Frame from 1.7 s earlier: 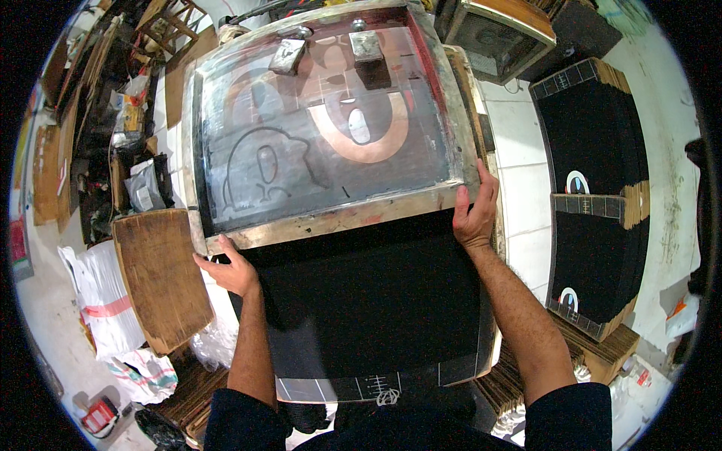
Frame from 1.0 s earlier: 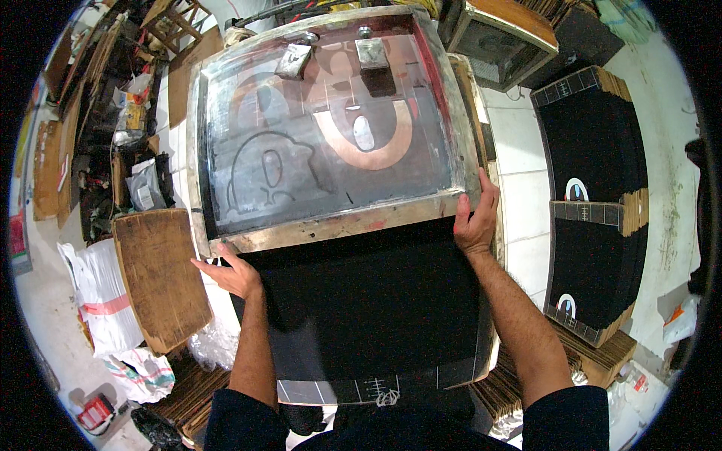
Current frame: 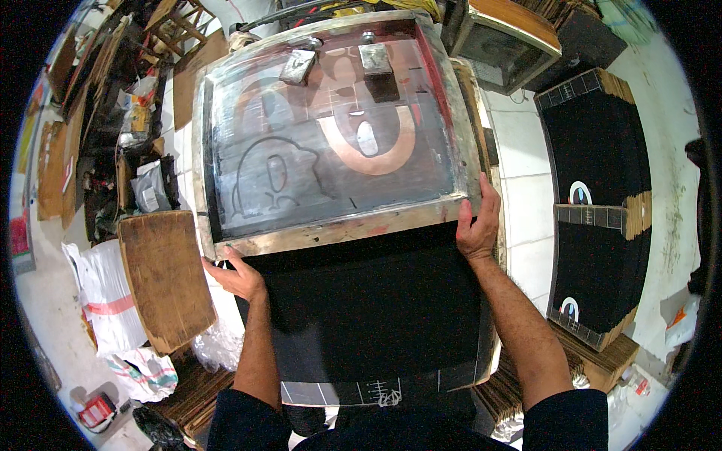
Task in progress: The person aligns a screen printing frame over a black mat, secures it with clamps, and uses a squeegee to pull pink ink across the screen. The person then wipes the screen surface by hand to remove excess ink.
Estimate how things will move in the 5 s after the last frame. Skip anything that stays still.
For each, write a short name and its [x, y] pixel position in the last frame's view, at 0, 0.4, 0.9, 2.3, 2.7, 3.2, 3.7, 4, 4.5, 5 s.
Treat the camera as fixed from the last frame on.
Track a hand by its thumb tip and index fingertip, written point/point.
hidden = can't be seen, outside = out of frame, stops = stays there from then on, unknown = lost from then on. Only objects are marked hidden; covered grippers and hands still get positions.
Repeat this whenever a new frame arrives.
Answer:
wooden screen printing frame: [331, 133] [330, 133] [321, 134] [318, 136] [319, 137] [317, 139] [326, 135] [329, 136] [334, 135] [337, 133]

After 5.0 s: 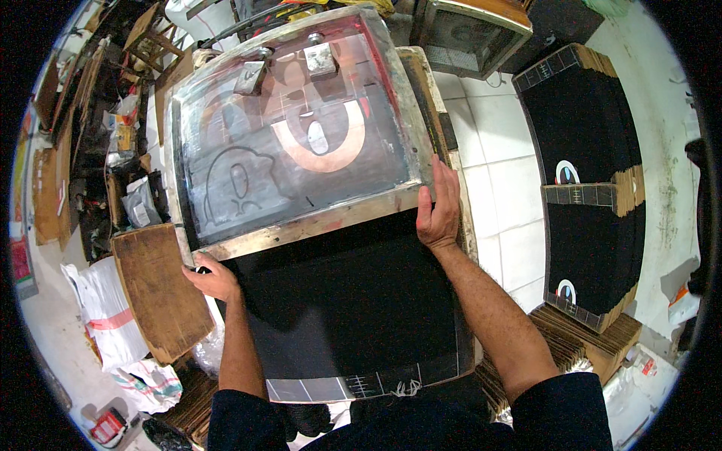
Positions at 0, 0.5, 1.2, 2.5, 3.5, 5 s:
left hand: [197, 253]/[183, 266] [197, 254]/[183, 266] [201, 254]/[185, 266] [198, 254]/[182, 265] [211, 246]/[202, 258] [219, 264]/[194, 286]
right hand: [425, 188]/[438, 156] [427, 187]/[439, 156] [428, 186]/[438, 156] [424, 187]/[437, 156] [432, 180]/[455, 149] [431, 177]/[456, 166]

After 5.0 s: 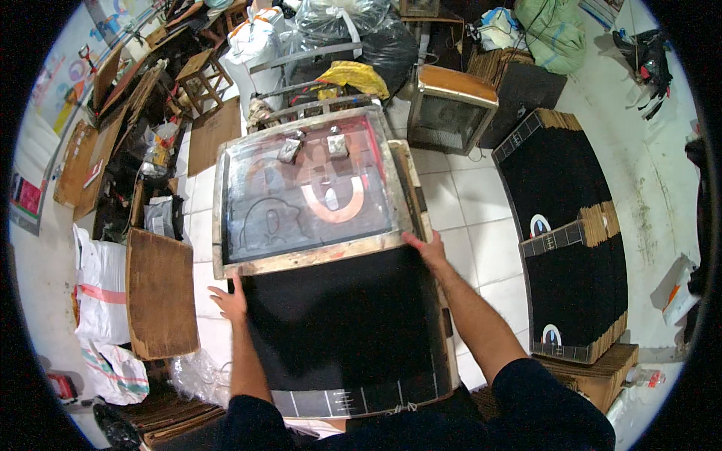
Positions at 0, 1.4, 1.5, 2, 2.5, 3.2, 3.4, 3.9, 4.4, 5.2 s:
wooden screen printing frame: [309, 189] [307, 204] stops
hinged metal clamp bar: [305, 55] [305, 55] [305, 55] [309, 62] [309, 92] [312, 119] stops
left hand: [236, 275]/[207, 290] [309, 238]/[289, 246] [325, 179]/[294, 176] [466, 283]/[488, 297] [466, 254]/[481, 277] [456, 359]/[467, 377] [469, 361]/[478, 382] [516, 372]/[522, 388] outside [475, 397]/[471, 419]
right hand: [405, 236]/[428, 232] [469, 161]/[468, 162] [440, 127]/[438, 130] [344, 59]/[350, 70] [373, 102]/[370, 102] [339, 77]/[343, 70] [328, 69]/[333, 66] [350, 113]/[345, 110] [460, 189]/[458, 188] [357, 95]/[369, 74]

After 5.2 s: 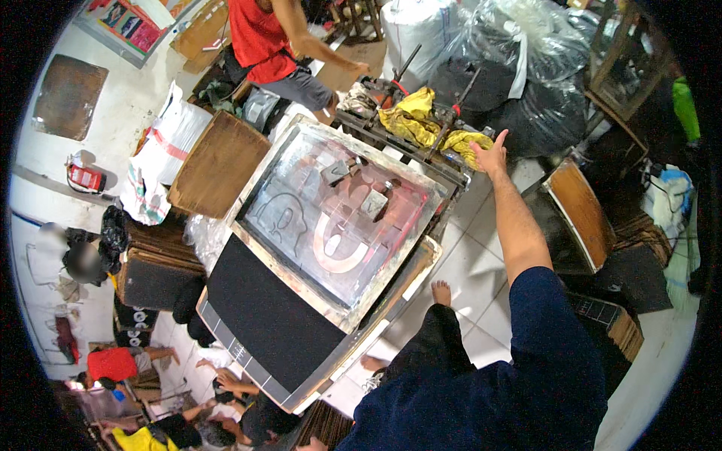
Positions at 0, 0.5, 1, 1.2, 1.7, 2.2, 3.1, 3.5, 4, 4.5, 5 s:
stained yellow rag: [431, 127] [467, 156] [454, 133] stops
left hand: [314, 430]/[297, 435] [297, 431]/[273, 434] [258, 415]/[250, 418] [223, 382]/[214, 381] [219, 279]/[209, 269] [248, 220]/[258, 226] [250, 220]/[260, 225] [250, 218]/[260, 223] [221, 234]/[213, 225] [256, 371]/[258, 370] [336, 378]/[342, 378]
right hand: [469, 143]/[501, 128] [511, 199]/[511, 198] [453, 281]/[460, 282] [408, 317]/[431, 316] [357, 321]/[402, 329] [367, 328]/[397, 326] [363, 329]/[395, 329] [362, 330]/[391, 328] [376, 324]/[402, 322] [387, 316]/[397, 312] [350, 352]/[358, 346]

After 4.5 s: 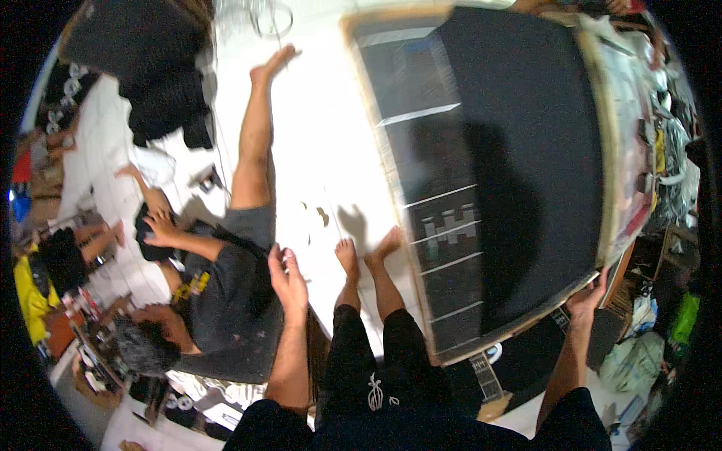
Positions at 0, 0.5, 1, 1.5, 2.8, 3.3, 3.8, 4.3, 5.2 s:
left hand: [287, 250]/[277, 244] [379, 281]/[379, 281] [373, 266]/[373, 262] [371, 278]/[369, 275] [521, 31]/[523, 49] [531, 36]/[527, 48] [453, 24]/[450, 37] [452, 22]/[448, 35] [450, 20]/[445, 31]
right hand: [603, 265]/[585, 259] [409, 248]/[417, 243] [381, 240]/[382, 236] [560, 249]/[544, 244] [552, 282]/[547, 281] [556, 284]/[553, 282] [556, 286]/[552, 286] [555, 285]/[547, 288] [556, 285]/[551, 284]

